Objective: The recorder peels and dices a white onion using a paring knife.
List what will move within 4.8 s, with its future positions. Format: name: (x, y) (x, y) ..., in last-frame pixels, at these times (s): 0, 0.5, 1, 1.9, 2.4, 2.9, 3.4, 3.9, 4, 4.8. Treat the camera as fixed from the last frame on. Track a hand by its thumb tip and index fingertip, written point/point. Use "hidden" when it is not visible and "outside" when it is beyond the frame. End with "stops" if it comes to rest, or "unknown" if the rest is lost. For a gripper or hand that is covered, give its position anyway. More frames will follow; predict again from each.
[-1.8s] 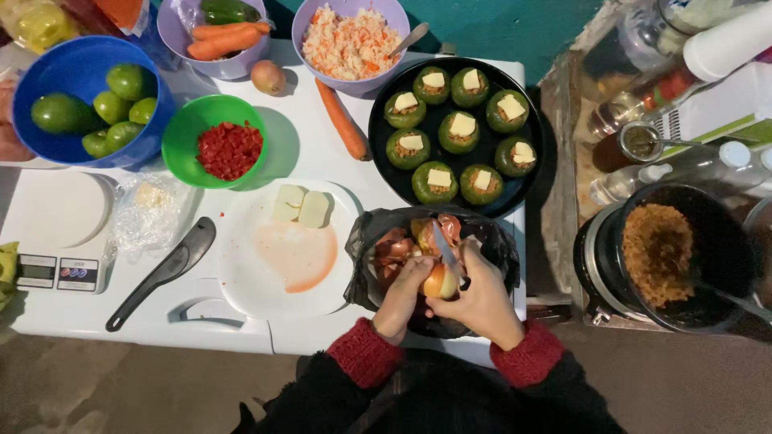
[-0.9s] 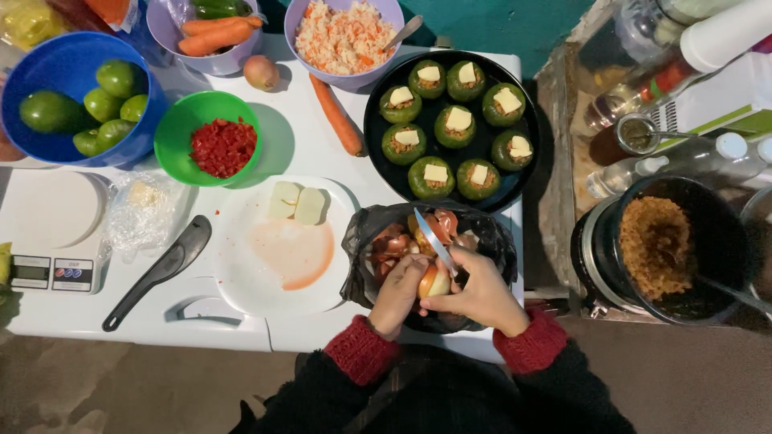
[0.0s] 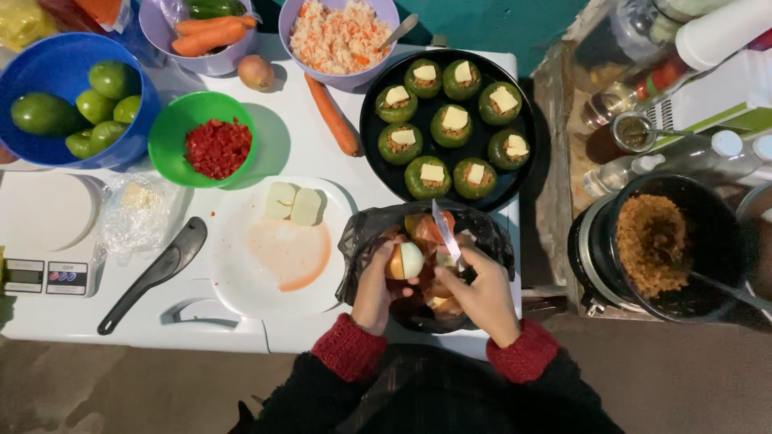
blue-bladed paring knife: (449, 240) (434, 253) (453, 243) (409, 251) (418, 238) (413, 245) (409, 244) (418, 251) (435, 247) (410, 244)
white onion: (405, 260) (409, 263) (413, 263) (416, 275) (412, 271) (417, 275) (414, 272) (403, 264) (402, 263) (411, 274)
left hand: (386, 245)/(405, 241) (417, 263)/(411, 246) (421, 263)/(412, 243) (402, 251)/(422, 258) (397, 246)/(420, 254) (406, 250)/(425, 265) (400, 247)/(420, 259) (383, 239)/(407, 247) (384, 240)/(403, 242) (399, 248)/(421, 254)
right hand: (438, 270)/(443, 252) (428, 271)/(432, 252) (441, 262)/(438, 249) (409, 296)/(422, 242) (407, 291)/(427, 253) (411, 296)/(433, 269) (409, 289)/(424, 260) (419, 287)/(429, 280) (426, 290)/(434, 263) (406, 301)/(423, 249)

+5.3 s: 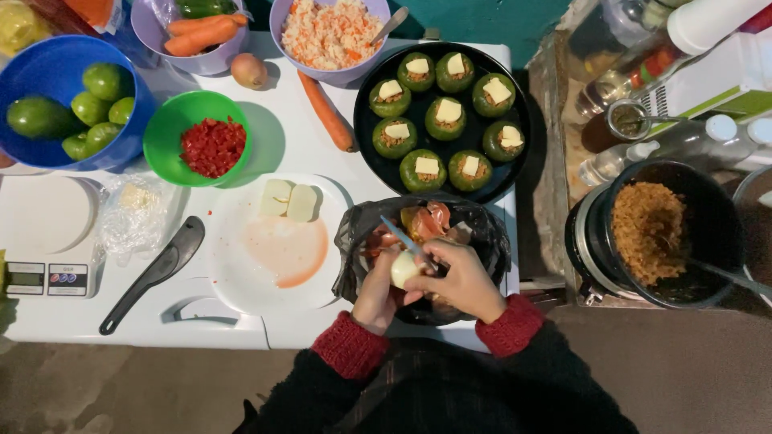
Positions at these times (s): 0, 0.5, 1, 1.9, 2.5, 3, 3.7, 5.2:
blue-bladed paring knife: (410, 245) (470, 274) (414, 239) (430, 259) (409, 238) (398, 260) (417, 260) (559, 206)
white onion: (408, 270) (388, 257) (410, 273) (397, 265) (404, 269) (406, 275) (410, 270) (396, 270)
left hand: (392, 247)/(413, 250) (366, 237)/(390, 234) (389, 246)/(418, 247) (384, 241)/(401, 237) (389, 239)/(410, 239) (389, 246)/(413, 247) (408, 256)/(415, 251) (402, 264)/(395, 235)
right hand: (407, 286)/(424, 267) (445, 282)/(449, 276) (408, 305)/(425, 241) (434, 287)/(441, 282) (400, 301)/(419, 244) (399, 299)/(418, 263) (404, 296)/(418, 270) (497, 246)/(524, 237)

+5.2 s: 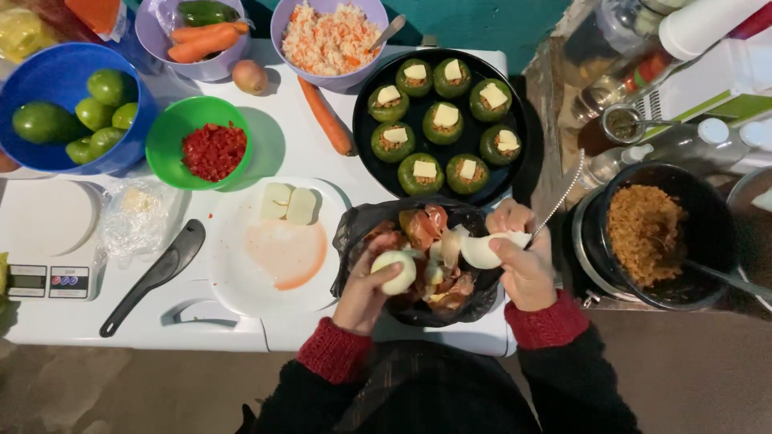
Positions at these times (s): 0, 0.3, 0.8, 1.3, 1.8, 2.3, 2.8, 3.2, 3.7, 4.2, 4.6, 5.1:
blue-bladed paring knife: (552, 207) (441, 232) (420, 234) (447, 228) (450, 231) (445, 233) (449, 241) (448, 243) (413, 235) (289, 263) (278, 260) (297, 268)
white onion: (393, 271) (383, 260) (406, 276) (388, 252) (401, 260) (394, 254) (273, 237) (267, 247) (274, 248) (279, 252) (271, 254) (281, 252)
white outer onion layer: (489, 250) (429, 261) stops
left hand: (399, 265)/(393, 237) (378, 249)/(381, 233) (391, 253)/(408, 249) (401, 270)/(387, 229) (426, 279)/(395, 238) (362, 241)/(405, 246) (296, 243)/(257, 225) (287, 256)/(254, 236) (281, 269)/(257, 237) (284, 271)/(261, 244) (269, 271)/(250, 247) (281, 273)/(266, 241)
right hand: (492, 247)/(519, 237) (424, 275)/(441, 246) (402, 299)/(416, 253) (423, 272)/(441, 251) (437, 251)/(427, 248) (441, 254)/(439, 252) (447, 265)/(446, 263) (445, 271)/(446, 261) (413, 274)/(418, 237) (302, 290)/(306, 283) (298, 287)/(304, 274) (314, 298)/(321, 278)

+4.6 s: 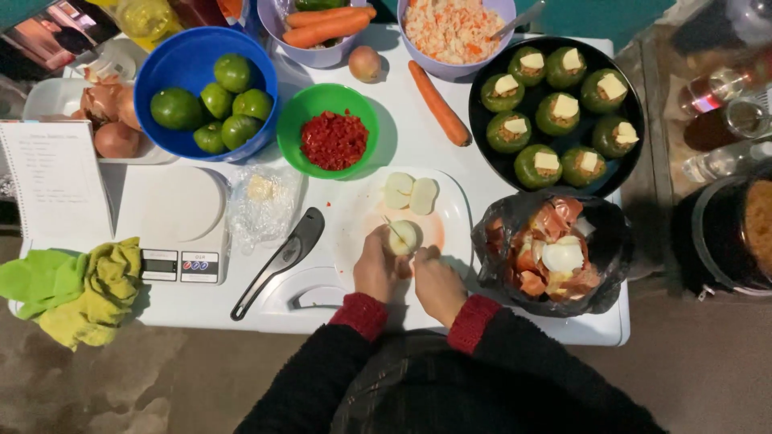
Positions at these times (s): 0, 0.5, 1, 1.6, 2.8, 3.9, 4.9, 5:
blue-bladed paring knife: (404, 242) (414, 251) (465, 276) (645, 249) (626, 267) (591, 276) (649, 268) (640, 265)
white onion: (402, 236) (407, 235) (429, 265) (617, 291) (609, 288) (584, 286) (584, 270) (584, 270)
left hand: (398, 252)/(383, 227) (405, 254)/(394, 223) (436, 281)/(434, 245) (634, 322)/(615, 259) (635, 319)/(611, 265) (611, 315)/(583, 272) (625, 296)/(576, 248) (624, 300)/(578, 246)
right hand: (424, 271)/(429, 258) (431, 282)/(437, 263) (480, 300)/(480, 296) (644, 279)/(625, 262) (628, 312)/(648, 283) (598, 296)/(603, 296) (630, 270)/(646, 262) (627, 278)/(636, 259)

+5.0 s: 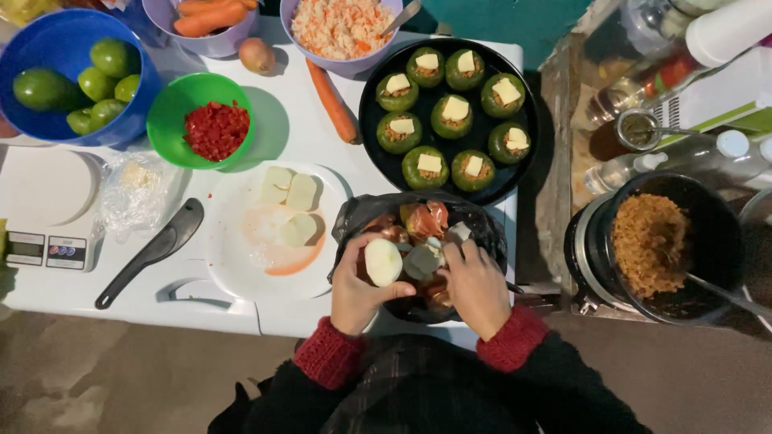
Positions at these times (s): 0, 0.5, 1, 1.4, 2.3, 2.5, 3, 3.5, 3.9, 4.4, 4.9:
blue-bladed paring knife: (452, 256) (437, 256) (435, 251) (439, 245) (444, 233) (435, 241) (442, 272) (442, 292) (443, 292) (430, 293) (428, 293)
white onion: (382, 262) (389, 263) (403, 274) (420, 261) (423, 265) (419, 278) (402, 266) (401, 265) (399, 263) (398, 265) (400, 269)
left hand: (415, 291)/(383, 238) (418, 296)/(390, 239) (433, 310)/(405, 250) (423, 285)/(411, 235) (415, 283)/(421, 240) (417, 305)/(429, 252) (381, 259)/(415, 247) (383, 262)/(413, 244) (392, 272)/(406, 239) (385, 254)/(404, 245) (387, 257)/(414, 252)
right hand: (441, 269)/(448, 249) (431, 263)/(450, 241) (430, 264)/(438, 244) (438, 256)/(427, 262) (446, 258)/(435, 246) (436, 268)/(434, 237) (461, 287)/(461, 283) (460, 295)/(456, 287) (458, 296)/(463, 309) (446, 301)/(444, 287) (445, 300)/(445, 295)

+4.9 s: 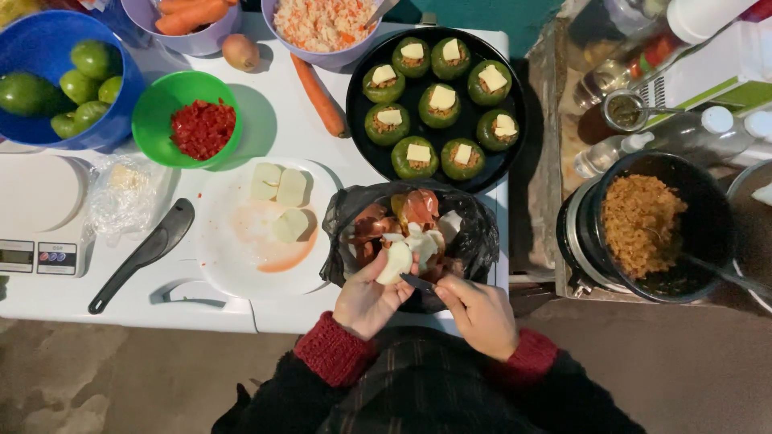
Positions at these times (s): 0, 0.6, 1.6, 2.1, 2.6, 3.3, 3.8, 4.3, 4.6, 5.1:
blue-bladed paring knife: (422, 285) (417, 255) (399, 257) (411, 254) (457, 258) (442, 238) (435, 239) (429, 251) (441, 247) (426, 254)
white onion: (394, 263) (405, 267) (403, 261) (394, 257) (376, 258) (384, 266) (399, 269) (232, 227) (236, 208) (236, 208)
white onion half: (289, 224) (289, 224) (289, 224) (289, 224) (289, 224) (289, 224) (289, 224) (289, 224) (290, 228) (305, 251)
left hand: (381, 251)/(407, 245) (388, 255)/(413, 251) (381, 257)/(404, 248) (394, 260)/(392, 244) (349, 251)/(380, 242) (396, 268)/(388, 246) (406, 280)/(395, 248) (230, 225)/(220, 221) (296, 238)/(274, 207) (316, 263)/(307, 239)
right hand: (440, 291)/(439, 286) (398, 293)/(434, 254) (399, 277)/(408, 290) (415, 272)/(428, 297) (438, 269)/(454, 240) (432, 251)/(433, 244) (432, 258)/(416, 249) (421, 271)/(424, 255) (430, 265)/(432, 251) (427, 277)/(424, 263)

